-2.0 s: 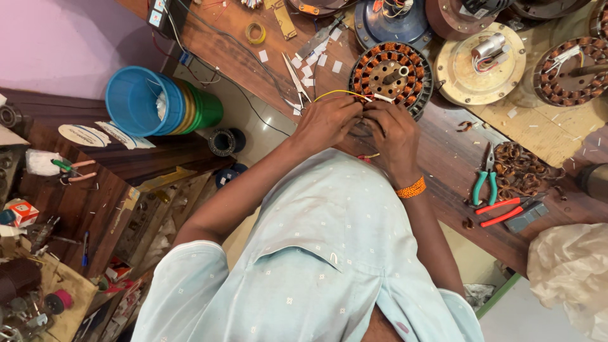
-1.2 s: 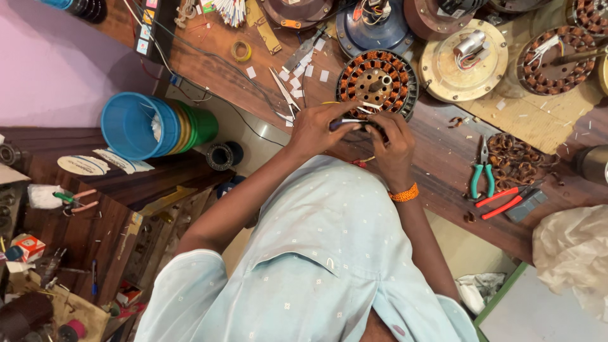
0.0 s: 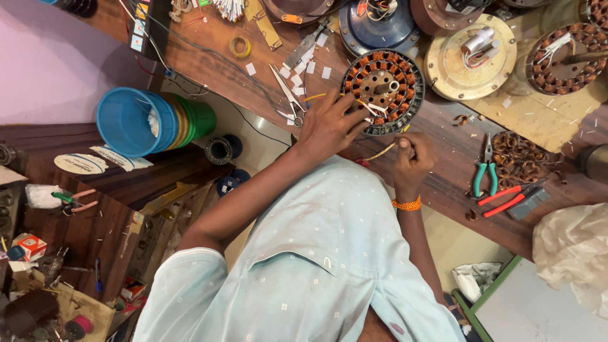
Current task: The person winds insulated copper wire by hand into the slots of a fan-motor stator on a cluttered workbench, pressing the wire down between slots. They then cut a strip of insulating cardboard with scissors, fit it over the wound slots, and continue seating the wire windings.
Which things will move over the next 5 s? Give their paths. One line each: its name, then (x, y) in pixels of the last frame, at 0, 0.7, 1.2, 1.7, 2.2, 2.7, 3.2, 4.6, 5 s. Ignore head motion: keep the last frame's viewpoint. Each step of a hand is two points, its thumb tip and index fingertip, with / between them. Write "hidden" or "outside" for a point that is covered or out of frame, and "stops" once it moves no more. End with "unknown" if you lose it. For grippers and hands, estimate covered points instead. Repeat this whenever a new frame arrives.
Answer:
steel scissors: (288, 97) (288, 97) (288, 97) (288, 97) (288, 97) (267, 74) (295, 145) (447, 157) (467, 178)
left hand: (365, 126)/(366, 114) (370, 118)/(370, 110) (331, 101)/(338, 86) (224, 96)/(226, 92) (280, 89)/(275, 88) (272, 53)/(266, 51) (310, 123)/(312, 110) (298, 112)/(305, 91) (267, 37)/(265, 31)
right hand: (401, 135)/(400, 136) (412, 142)/(405, 142) (421, 153)/(415, 156) (517, 224)/(505, 209) (429, 174)/(422, 178) (443, 188)/(433, 190) (359, 156)/(351, 162) (434, 175)/(436, 160) (448, 180)/(454, 167)

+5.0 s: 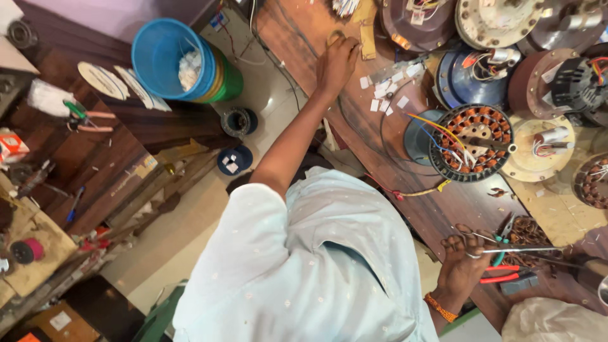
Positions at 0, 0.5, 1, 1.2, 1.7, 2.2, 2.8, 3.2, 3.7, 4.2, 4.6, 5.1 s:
steel scissors: (503, 250) (513, 283) (558, 247) (548, 201) (554, 212) (586, 271) (448, 192) (451, 171) (451, 167) (451, 169) (444, 179) outside
tan cardboard strip: (368, 33) (370, 6) (431, 33) (411, 150) (504, 148) (534, 193) (501, 141) (475, 139) (475, 139) (477, 142) (476, 114) (528, 168)
left hand: (361, 45)/(361, 38) (367, 51)/(376, 44) (432, 42)/(460, 26) (465, 132)/(525, 80) (455, 141)/(465, 107) (494, 163)/(501, 160) (475, 112)/(469, 105) (458, 112)/(452, 110) (461, 112)/(455, 116) (465, 117)/(458, 122) (452, 85)/(451, 87) (472, 174)/(479, 158)
right hand: (479, 244)/(481, 233) (475, 253)/(493, 256) (503, 222)/(537, 214) (464, 177)/(507, 165) (498, 185)/(514, 178) (501, 222)/(518, 226) (410, 243)/(398, 203) (424, 217)/(413, 197) (424, 215)/(418, 205) (418, 215)/(419, 212) (418, 213)/(422, 207) (547, 188)/(568, 181)

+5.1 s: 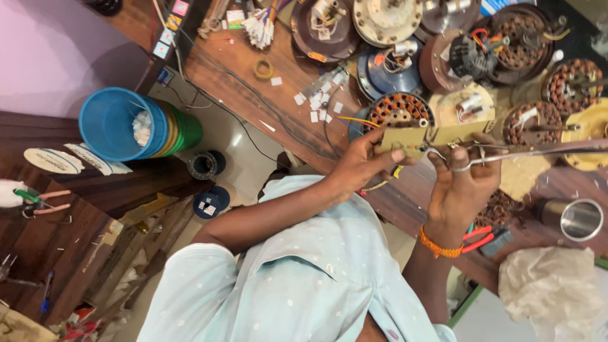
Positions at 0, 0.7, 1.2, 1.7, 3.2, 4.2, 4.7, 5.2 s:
steel scissors: (513, 152) (419, 191) (390, 161) (393, 154) (385, 153) (384, 161) (384, 166) (385, 171)
tan cardboard strip: (437, 136) (434, 91) (434, 111) (432, 103) (433, 107) (434, 116) (429, 123) (436, 114)
left hand: (401, 154)/(407, 138) (379, 116)/(379, 118) (382, 129)/(380, 131) (383, 121)/(381, 128) (388, 125)/(386, 117) (395, 134)/(390, 116) (395, 139)/(392, 121) (389, 128)/(387, 116)
right hand: (462, 148)/(480, 138) (396, 222)/(396, 198) (383, 215)/(379, 196) (390, 209)/(385, 192) (367, 197)/(367, 183) (365, 202)/(366, 191) (364, 208)/(365, 198) (376, 219)/(375, 200)

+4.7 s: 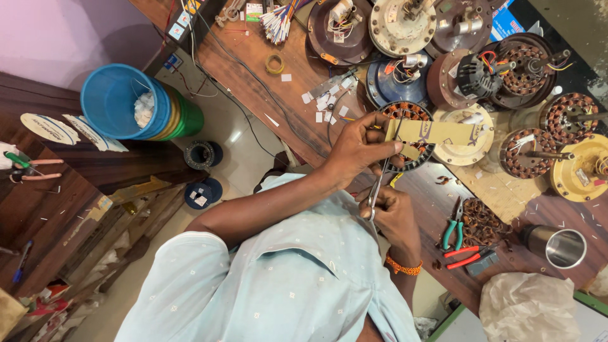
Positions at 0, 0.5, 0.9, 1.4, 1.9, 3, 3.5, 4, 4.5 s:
steel scissors: (384, 171) (383, 177) (410, 227) (423, 204) stops
tan cardboard strip: (433, 132) (440, 124) (405, 89) (423, 148) (423, 170) (291, 75) stops
small cardboard piece: hidden hidden hidden hidden (380, 176) (415, 212) (389, 182) (387, 181) (422, 176)
left hand: (398, 144)/(396, 127) (394, 132)/(393, 122) (352, 91)/(355, 79) (376, 147)/(381, 139) (378, 166)/(380, 163) (277, 81)/(274, 63) (380, 194)/(394, 182) (380, 183)/(388, 176) (375, 162)/(382, 141)
right hand: (359, 212)/(360, 202) (369, 224)/(369, 206) (395, 231)/(408, 231) (414, 193)/(413, 184) (382, 174)/(382, 170) (421, 215)/(420, 207) (391, 189)/(396, 170) (383, 181)/(391, 168) (414, 171)/(416, 168)

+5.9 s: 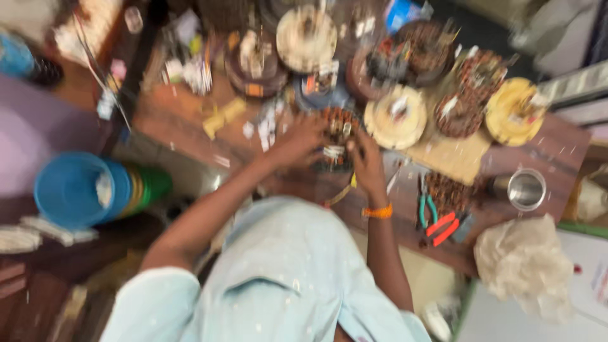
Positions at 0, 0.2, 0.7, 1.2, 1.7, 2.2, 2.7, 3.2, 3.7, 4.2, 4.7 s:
left hand: (321, 158)/(333, 145) (326, 159)/(335, 143) (331, 158)/(334, 144) (329, 158)/(334, 151) (332, 162)/(335, 155) (321, 160)/(332, 152) (324, 166)/(331, 158) (323, 163)/(329, 158) (328, 165)/(332, 159) (326, 162)/(325, 155) (326, 163)/(325, 157)
right hand: (348, 145)/(354, 127) (351, 154)/(355, 143) (339, 158)/(343, 147) (351, 156)/(349, 144) (346, 155)/(343, 144) (343, 158)/(340, 146) (338, 159)/(338, 148) (341, 161)/(339, 150) (341, 159)/(338, 150) (339, 160)/(337, 149) (335, 161)/(336, 151)

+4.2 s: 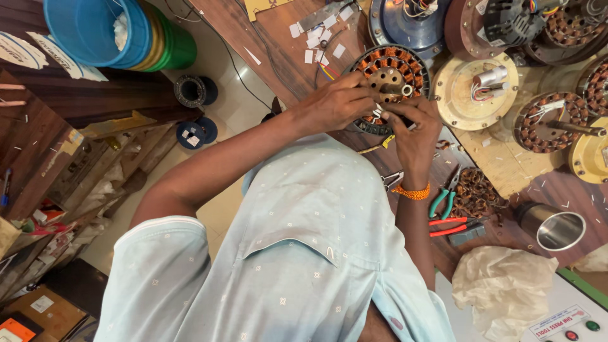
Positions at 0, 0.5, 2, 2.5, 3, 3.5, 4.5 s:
colored lead wires with white sleeves: (377, 111) (375, 108) (368, 111) (362, 109) (364, 107) (374, 101) (371, 111)
left hand: (369, 113)/(372, 105) (367, 113)/(370, 106) (355, 113)/(360, 107) (354, 111)/(368, 94) (358, 107)/(372, 87) (353, 102)/(373, 100) (363, 112)/(370, 103)
right hand: (383, 116)/(387, 102) (379, 114)/(385, 104) (387, 137)/(388, 134) (369, 113)/(378, 109) (370, 111)/(380, 110) (372, 109)/(382, 110) (380, 114)/(385, 100)

